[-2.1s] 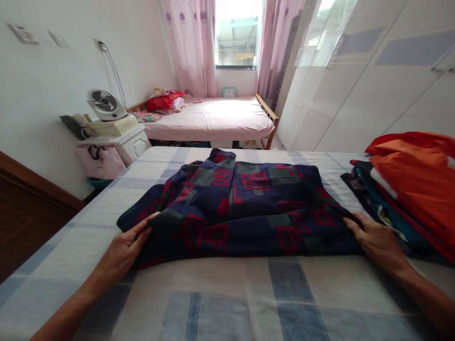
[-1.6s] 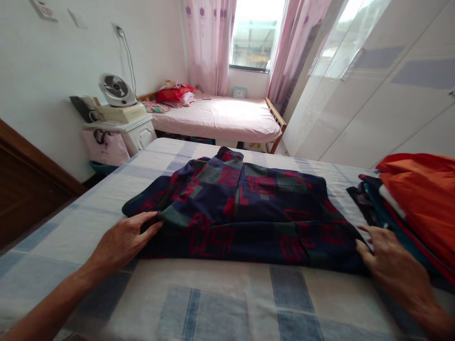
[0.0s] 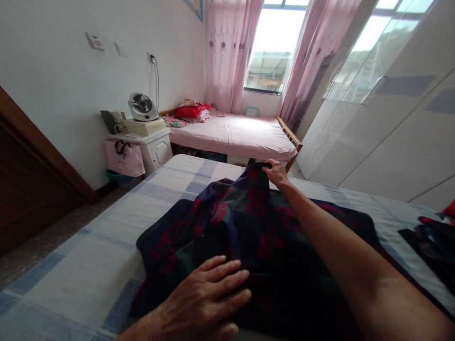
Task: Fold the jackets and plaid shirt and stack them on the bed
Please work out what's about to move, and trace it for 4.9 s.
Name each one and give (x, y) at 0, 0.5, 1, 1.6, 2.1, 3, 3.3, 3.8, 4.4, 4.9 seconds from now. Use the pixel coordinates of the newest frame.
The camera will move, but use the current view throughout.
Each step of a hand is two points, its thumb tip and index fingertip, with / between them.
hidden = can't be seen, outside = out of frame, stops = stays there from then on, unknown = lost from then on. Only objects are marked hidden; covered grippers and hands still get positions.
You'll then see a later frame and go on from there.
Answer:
navy, red and green plaid shirt: (252, 248) (269, 269) (274, 262) (276, 264) (275, 267) (279, 260) (271, 250) (270, 252) (281, 275) (263, 270)
left hand: (238, 333)/(252, 295) (235, 330)/(252, 283) (222, 278)/(235, 261) (202, 267)/(212, 263) (216, 286)/(224, 277) (223, 194)/(220, 189) (233, 185)/(224, 181) (237, 182)/(232, 184) (205, 237)/(215, 231) (235, 216)/(237, 211)
right hand: (264, 168)/(263, 164) (395, 165)/(396, 154) (381, 294)/(369, 274) (401, 296)/(381, 286) (392, 307)/(385, 308) (385, 232)/(374, 220) (345, 210)/(340, 208) (348, 213)/(340, 212) (415, 280)/(392, 269) (275, 213)/(261, 199)

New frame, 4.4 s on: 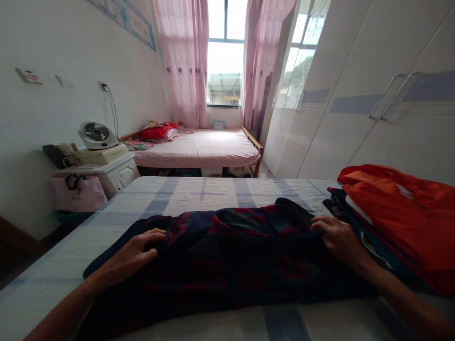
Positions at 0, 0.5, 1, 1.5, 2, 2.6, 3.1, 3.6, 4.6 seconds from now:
navy, red and green plaid shirt: (231, 260) (212, 260) (197, 256) (206, 251) (228, 252) (243, 243) (245, 246) (251, 240) (235, 247)
left hand: (158, 247)/(171, 240) (178, 219)/(185, 216) (167, 212)/(178, 207) (168, 182)/(175, 184) (175, 207)/(171, 198) (245, 227)/(255, 214) (275, 214)/(277, 215) (268, 180)/(269, 182) (196, 187)/(197, 188)
right hand: (324, 233)/(312, 230) (224, 210)/(212, 201) (203, 197)/(193, 192) (216, 169)/(201, 161) (298, 219)/(283, 212) (298, 200)/(296, 204) (306, 194)/(299, 198) (317, 203)/(318, 210) (295, 195)/(294, 197)

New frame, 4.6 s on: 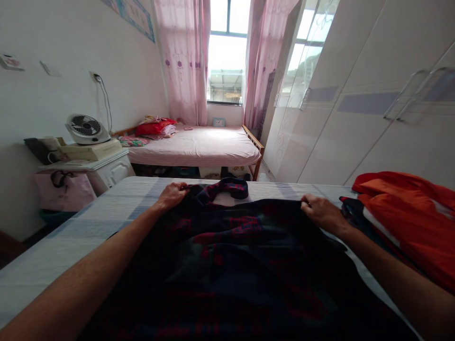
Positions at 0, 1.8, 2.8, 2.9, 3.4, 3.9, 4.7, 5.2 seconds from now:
navy, red and green plaid shirt: (231, 265) (227, 283) (200, 286) (200, 285) (206, 297) (222, 295) (216, 308) (210, 308)
right hand: (302, 204)/(300, 206) (322, 237)/(316, 235) (212, 197)/(218, 196) (213, 195)/(213, 193) (311, 272)/(321, 285) (307, 325)/(312, 292) outside unknown

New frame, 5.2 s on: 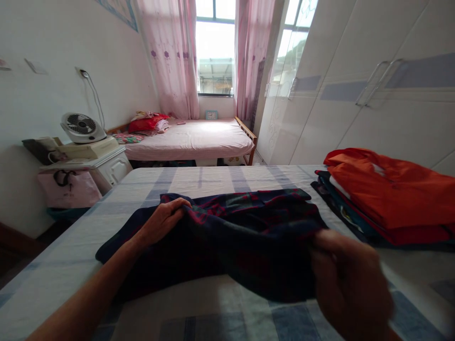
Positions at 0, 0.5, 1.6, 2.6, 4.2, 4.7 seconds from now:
navy, red and green plaid shirt: (220, 242) (230, 234) (227, 233) (229, 233) (236, 232) (236, 235)
left hand: (186, 209)/(192, 209) (186, 214)/(187, 204) (163, 194)/(163, 194) (173, 201)/(176, 204) (133, 233)/(129, 248) (136, 234)/(143, 233)

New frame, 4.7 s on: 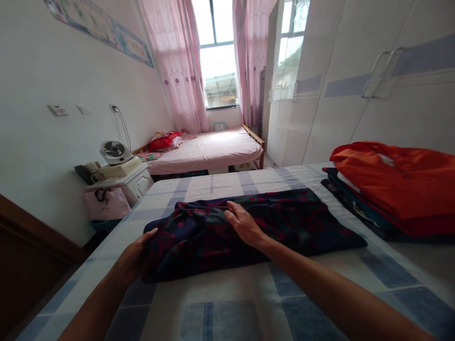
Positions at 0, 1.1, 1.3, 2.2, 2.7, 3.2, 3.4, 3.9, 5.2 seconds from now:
navy, red and green plaid shirt: (245, 232) (291, 223) (289, 224) (261, 248) (265, 242) (264, 180) (266, 251) stops
left hand: (162, 233)/(167, 232) (251, 189)/(245, 190) (256, 195)/(251, 194) (211, 263)/(205, 252) (244, 236)/(244, 235) (229, 180)/(227, 173) (232, 255)/(230, 245) (228, 216)/(225, 213) (245, 210)/(243, 201)
right hand: (226, 212)/(224, 205) (336, 210)/(339, 206) (328, 223)/(334, 205) (299, 217)/(301, 209) (298, 248)/(290, 250) unknown

